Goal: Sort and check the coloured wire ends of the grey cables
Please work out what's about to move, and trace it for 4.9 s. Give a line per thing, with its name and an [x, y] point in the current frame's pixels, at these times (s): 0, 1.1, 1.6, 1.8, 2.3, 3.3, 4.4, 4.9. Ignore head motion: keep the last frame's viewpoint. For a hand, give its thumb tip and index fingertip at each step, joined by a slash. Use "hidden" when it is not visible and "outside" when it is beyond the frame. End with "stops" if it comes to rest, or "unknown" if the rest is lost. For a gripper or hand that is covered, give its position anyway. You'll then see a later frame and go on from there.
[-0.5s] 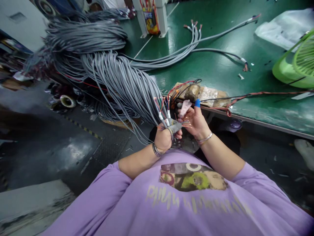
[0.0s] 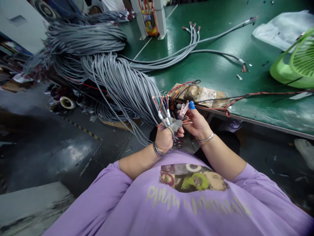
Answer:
right hand: [190, 99]/[181, 108] [191, 97]/[182, 107] [190, 96]/[182, 108] [193, 98]/[181, 108] [191, 98]/[180, 109] [190, 98]/[175, 108] [179, 124]/[182, 124] [193, 105]/[183, 116]

